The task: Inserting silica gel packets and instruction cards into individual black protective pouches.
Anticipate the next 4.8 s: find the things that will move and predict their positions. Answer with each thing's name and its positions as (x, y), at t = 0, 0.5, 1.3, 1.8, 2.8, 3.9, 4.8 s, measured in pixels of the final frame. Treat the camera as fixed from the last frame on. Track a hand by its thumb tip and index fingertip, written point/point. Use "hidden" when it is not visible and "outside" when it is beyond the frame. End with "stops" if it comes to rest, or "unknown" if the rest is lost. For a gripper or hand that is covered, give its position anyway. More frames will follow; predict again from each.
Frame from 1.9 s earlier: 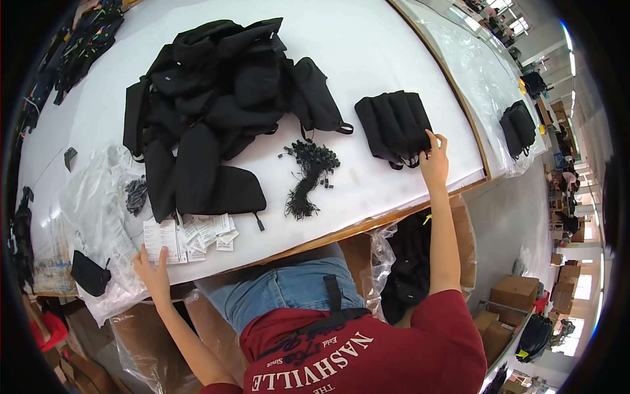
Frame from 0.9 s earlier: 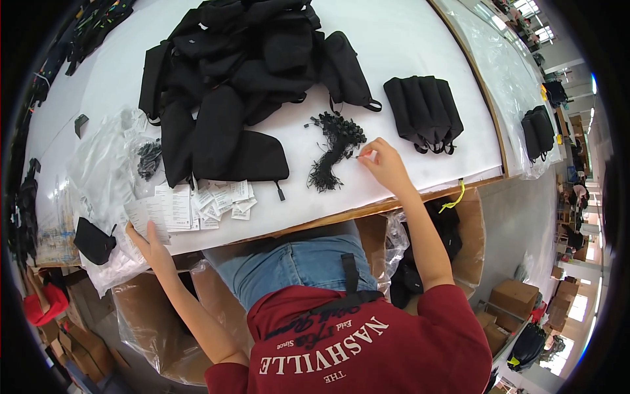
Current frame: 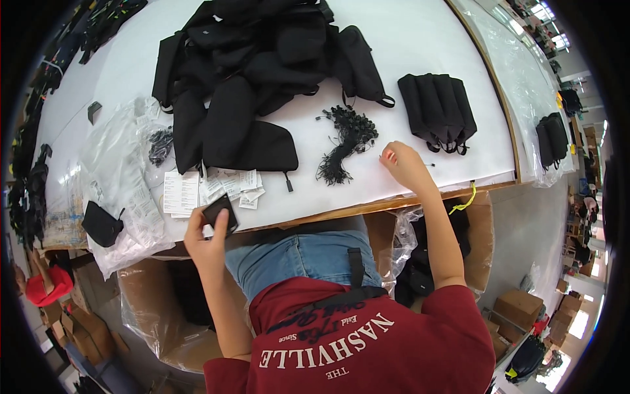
black zippered pouch: (227, 122) (227, 122) (227, 122) (227, 122) (232, 119) (234, 127) (246, 158)
black and white tag cards: (219, 216) (275, 243) (288, 243) (291, 253) (302, 219) (299, 215) hidden
black tag string fastener: (418, 164) (300, 233) (302, 230) (310, 245) hidden (295, 205) hidden
left hand: (224, 212)/(216, 208) (287, 237)/(280, 226) (288, 244)/(285, 231) (294, 253)/(293, 241) (229, 85)/(219, 84) (257, 183)/(247, 174) (273, 215)/(276, 204)
right hand: (380, 161)/(386, 157) (307, 241)/(308, 232) (305, 237)/(309, 229) (311, 247)/(312, 239) (311, 233)/(314, 232) (303, 218)/(306, 217) (287, 215)/(286, 209)

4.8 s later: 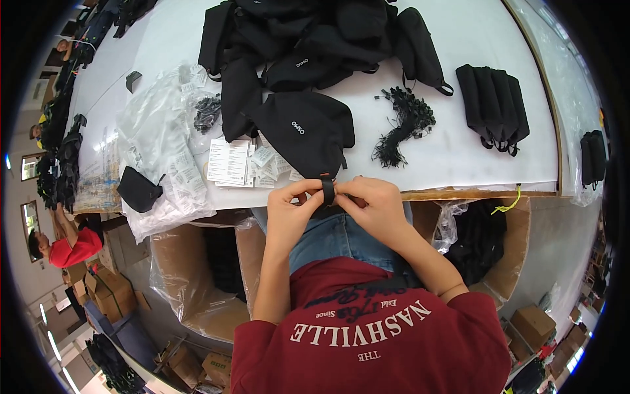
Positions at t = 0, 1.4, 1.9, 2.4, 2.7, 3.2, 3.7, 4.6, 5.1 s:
black zippered pouch: (300, 133) (308, 139) (306, 141) (304, 145) (296, 158) (313, 164) (314, 185) (313, 194) (311, 191)
left hand: (323, 194)/(327, 183) (345, 201)/(345, 200) (346, 202)/(339, 198) (340, 212)/(334, 211) (358, 242)/(354, 238) (325, 197)/(322, 177) (311, 204)/(317, 191) (308, 212)/(314, 199) (310, 212)/(312, 205)
right hand: (338, 195)/(337, 189) (354, 193)/(355, 192) (350, 202)/(354, 204) (346, 193)/(354, 203) (307, 197)/(303, 175) (344, 172)/(344, 163) (347, 195)/(345, 186) (343, 205)/(342, 198) (346, 201)/(341, 194)

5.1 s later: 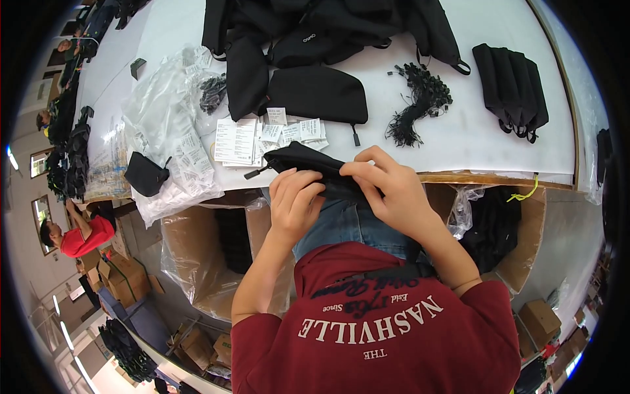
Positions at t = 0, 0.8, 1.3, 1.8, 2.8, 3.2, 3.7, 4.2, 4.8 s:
black zippered pouch: (320, 169) (328, 169) (339, 191) (336, 185) (355, 238) (356, 239) (357, 240) (360, 237) (354, 218)
black and white tag cards: hidden hidden hidden hidden (381, 127) (367, 156) (363, 162) (394, 127) hidden
black tag string fastener: hidden hidden hidden hidden (413, 186) (407, 187) (401, 194) hidden hidden
left hand: (319, 192)/(321, 184) (330, 199)/(333, 181) (335, 228)/(344, 211) (331, 213)/(341, 199) (345, 251)/(342, 247) (347, 253)/(343, 249) (348, 255)/(344, 248) (348, 255)/(345, 246) (343, 217)/(340, 210)
right hand: (357, 180)/(351, 172) (354, 183)/(354, 178) (376, 170)/(368, 165) (377, 201)/(366, 149) (401, 126)/(389, 141) (378, 153)/(377, 183) (373, 158)/(364, 184) (388, 136)/(394, 162) (373, 233)/(378, 217)

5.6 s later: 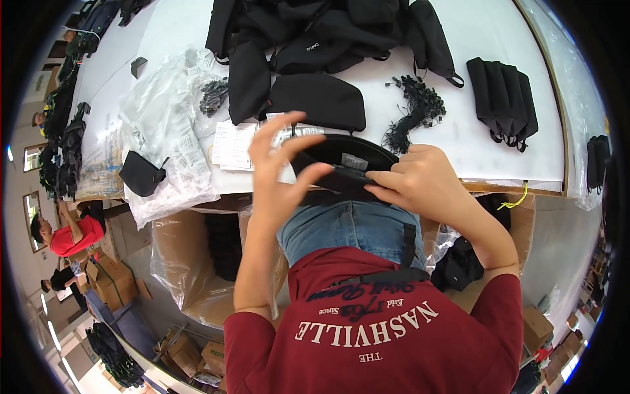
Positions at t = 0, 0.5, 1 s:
black zippered pouch: (343, 167) (289, 161) (328, 167)
left hand: (326, 165)/(314, 146) (295, 175)/(297, 157) (341, 192)/(337, 160)
right hand: (377, 191)/(380, 181) (348, 181)/(345, 174) (366, 160)/(353, 157)

